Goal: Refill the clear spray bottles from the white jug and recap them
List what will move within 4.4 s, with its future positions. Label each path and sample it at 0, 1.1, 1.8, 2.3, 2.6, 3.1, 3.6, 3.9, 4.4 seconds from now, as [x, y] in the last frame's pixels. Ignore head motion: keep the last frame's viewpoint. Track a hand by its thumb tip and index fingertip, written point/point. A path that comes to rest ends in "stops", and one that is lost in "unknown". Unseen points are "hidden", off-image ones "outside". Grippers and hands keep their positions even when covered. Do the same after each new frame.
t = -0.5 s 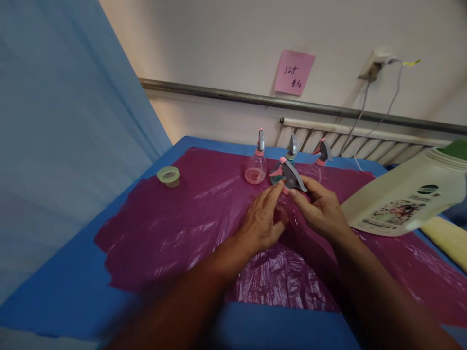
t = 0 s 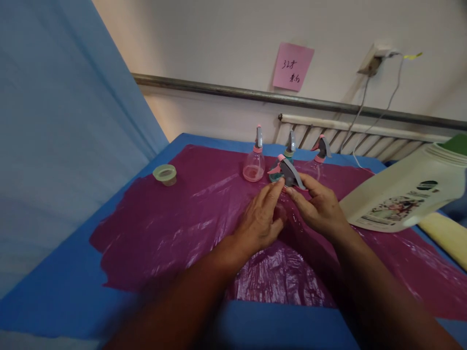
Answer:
clear spray bottle with pink collar and grey trigger: [283, 193] [287, 195] [286, 195] [288, 195] [289, 195] [290, 196] [250, 166] [213, 163] [211, 159]
left hand: [280, 216]/[284, 180] [280, 216]/[283, 181] [281, 214]/[283, 179] [282, 216]/[284, 180] [283, 216]/[284, 180] [285, 219]/[282, 181] [308, 231]/[296, 218] [291, 221]/[284, 213] [283, 216]/[278, 207]
right hand: [287, 191]/[283, 176] [283, 190]/[292, 169] [282, 190]/[294, 167] [286, 190]/[296, 162] [286, 192]/[298, 160] [284, 192]/[298, 164] [244, 167]/[259, 136] [210, 152]/[219, 134] [229, 153]/[232, 135]

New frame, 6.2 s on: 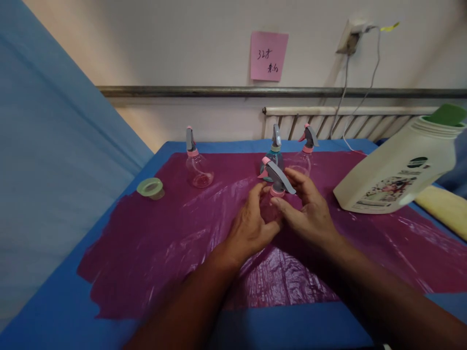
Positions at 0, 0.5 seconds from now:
left hand: [282, 217]/[267, 184] [283, 216]/[258, 175]

